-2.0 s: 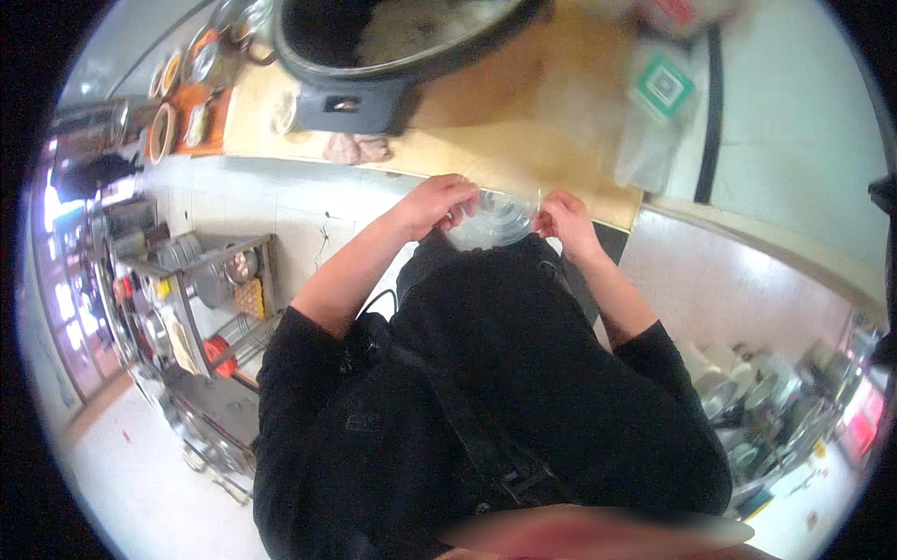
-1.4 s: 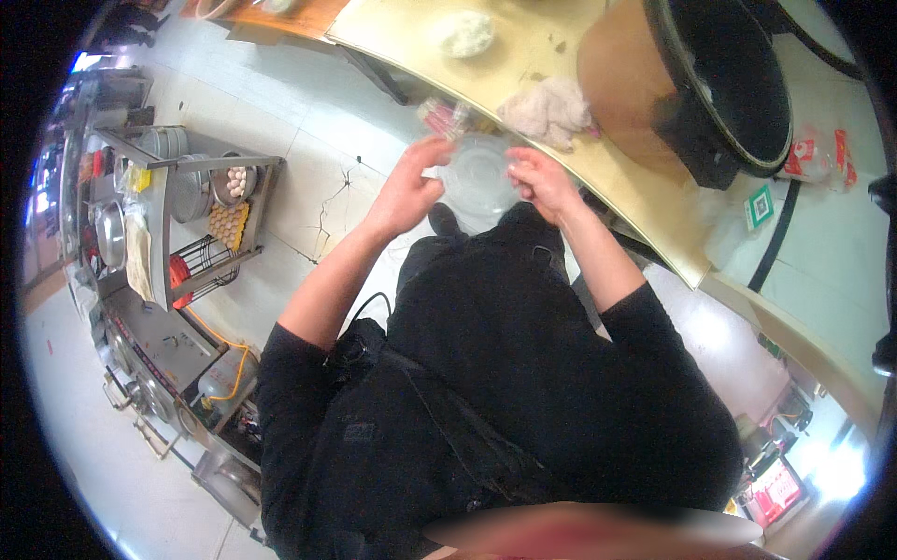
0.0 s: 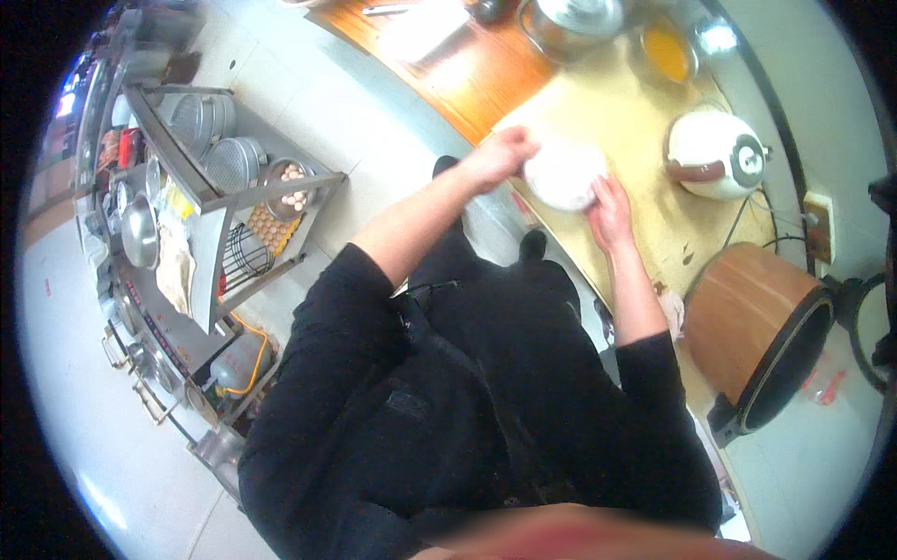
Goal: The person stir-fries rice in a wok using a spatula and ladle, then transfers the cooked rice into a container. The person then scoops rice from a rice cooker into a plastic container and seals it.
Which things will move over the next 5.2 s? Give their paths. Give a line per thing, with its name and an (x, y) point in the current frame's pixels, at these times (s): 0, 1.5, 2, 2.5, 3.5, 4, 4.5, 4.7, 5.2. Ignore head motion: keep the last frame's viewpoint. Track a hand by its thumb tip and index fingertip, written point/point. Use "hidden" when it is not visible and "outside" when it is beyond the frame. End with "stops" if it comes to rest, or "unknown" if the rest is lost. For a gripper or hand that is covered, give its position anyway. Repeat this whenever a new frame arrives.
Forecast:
clear round plastic lid: (565, 171) (423, 18) stops
round plastic container of white rice: (565, 176) (423, 23) stops
hinged rice cooker lid: (872, 325) (872, 325) (851, 341) (826, 357) hidden hidden hidden hidden hidden
red-topped stool with metal legs: (224, 277) (224, 277) (224, 277) (224, 277) (224, 277) (224, 277) (224, 277) (224, 277) (227, 257)
left hand: (538, 143)/(539, 144) (327, 100)/(326, 107) (352, 242)/(352, 249) (393, 196)/(390, 196) (279, 306)/(284, 302) (346, 403)/(349, 403) (227, 369)/(230, 366) (214, 374)/(218, 372) (227, 377)/(230, 376)

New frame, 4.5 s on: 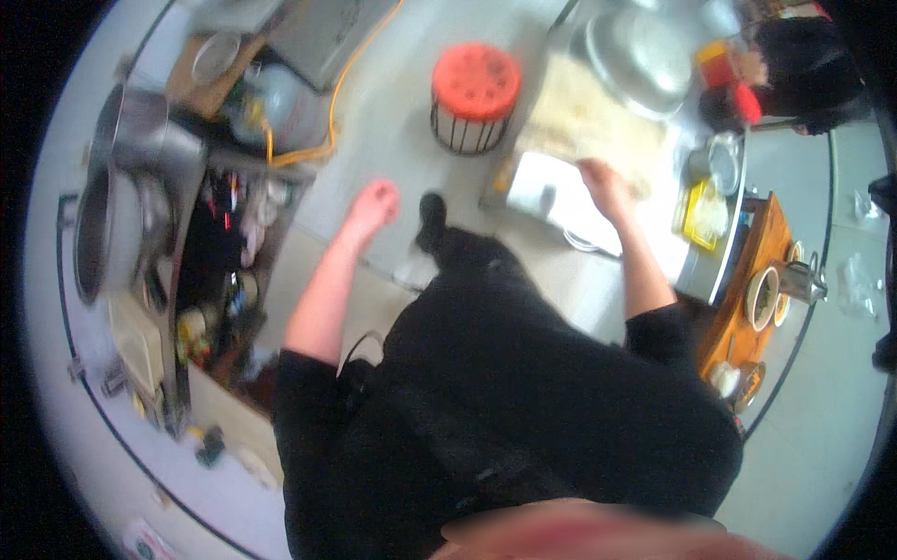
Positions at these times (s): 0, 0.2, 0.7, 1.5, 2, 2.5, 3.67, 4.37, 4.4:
red-topped stool with metal legs: (475, 81) (475, 81) (480, 97) (338, 59) stops
left hand: (394, 197)/(395, 198) (383, 174)/(384, 178) (319, 148)/(320, 154) (387, 31)/(386, 37) outside outside outside outside outside
right hand: (581, 173)/(579, 167) (480, 125)/(479, 124) (511, 92)/(516, 105) (401, 60)/(404, 70) outside (519, 14)/(515, 21) (495, 48)/(493, 56) (487, 45)/(485, 54) (485, 48)/(484, 57)

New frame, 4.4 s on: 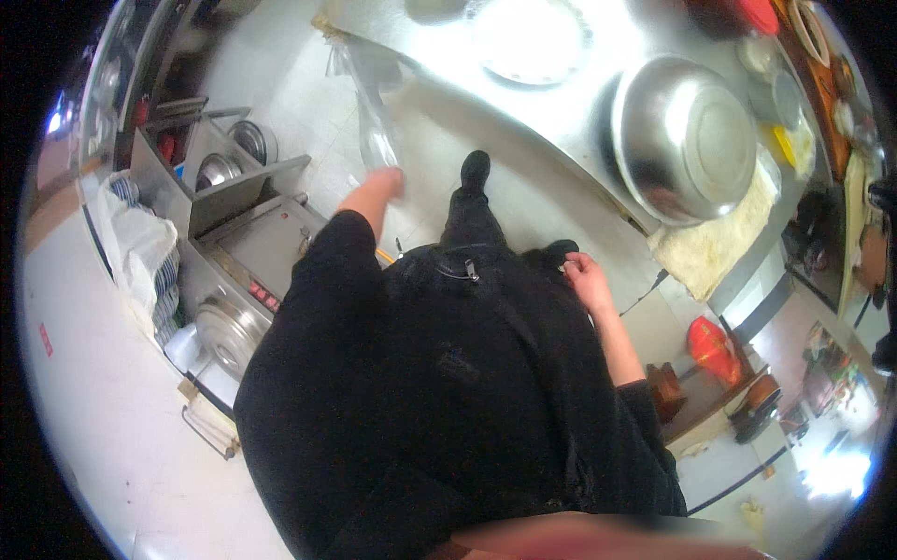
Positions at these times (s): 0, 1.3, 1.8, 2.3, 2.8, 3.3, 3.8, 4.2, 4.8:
clear plastic bag: (376, 115) (812, 339) (820, 336) (843, 283) (858, 227) (860, 182) (852, 160) (851, 167) (867, 132)
left hand: (395, 190)/(394, 185) (775, 330)/(773, 321) (820, 320)/(814, 318) (833, 265)/(830, 265) (850, 215)/(848, 214) (853, 175)/(851, 179) (834, 128)/(830, 130) (847, 156)/(842, 146) (854, 131)/(850, 119)
right hand: (566, 263)/(566, 257) (803, 361)/(803, 358) (810, 337)/(806, 327) (829, 293)/(826, 289) (854, 262)/(849, 264) (856, 183)/(853, 182) (859, 169)/(857, 164) (848, 150)/(845, 140) unknown

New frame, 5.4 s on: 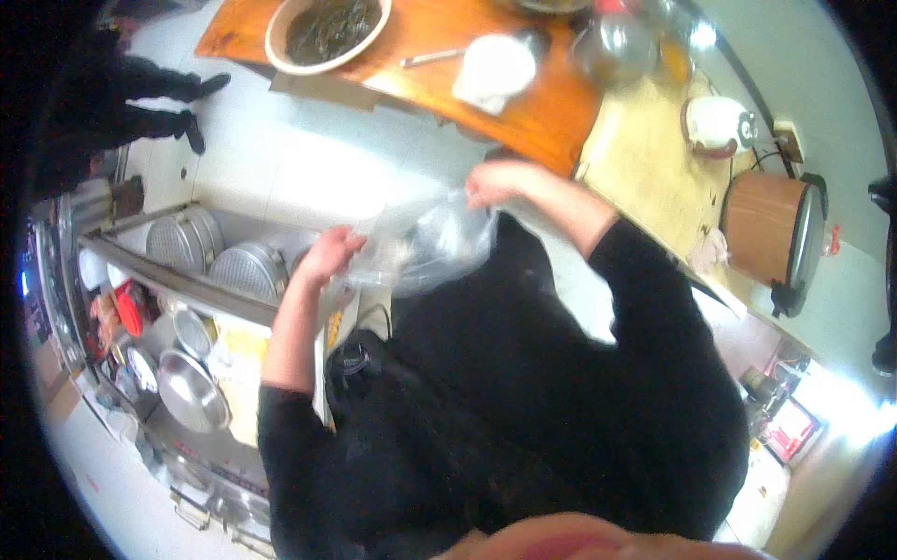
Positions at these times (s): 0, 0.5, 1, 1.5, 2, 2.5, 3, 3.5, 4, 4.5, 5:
clear round plastic lid: (499, 63) (495, 66) (503, 75) (516, 84) (528, 88) (627, 100) (635, 86) (536, 90) (525, 83) (525, 70) (539, 62)
round plastic container of white rice: (499, 66) (495, 70) (504, 78) (516, 87) (528, 90) (626, 103) (635, 89) (536, 93) (525, 86) (525, 73) (539, 64)
rectangular plastic takeaway box: (486, 84) (486, 85) (489, 87) (500, 88) (508, 91) (603, 95) (598, 81) (519, 94) (512, 91) (517, 83) (530, 68)
clear plastic bag: (425, 241) (384, 215) (429, 134) (394, 80) (383, 78) (515, 40) (542, 88) (519, 107) (512, 100) (511, 91) (522, 74)
left hand: (361, 225)/(357, 230) (319, 174)/(325, 194) (329, 105)/(337, 125) (300, 44)/(299, 61) (328, 34)/(329, 47) (492, 1)/(489, 17) (522, 36)/(524, 54) (477, 68)/(474, 81) (472, 62)/(461, 64) (476, 66)/(461, 65) (468, 61)/(457, 44)
right hand: (475, 194)/(477, 189) (516, 82)/(510, 80) (520, 82)/(518, 78) (535, 111)/(533, 104) (546, 113)/(542, 104) (638, 132)/(631, 121) (647, 127)/(636, 112) (549, 129)/(549, 119) (542, 119)/(543, 110) (555, 109)/(558, 105) (590, 58)/(590, 58)

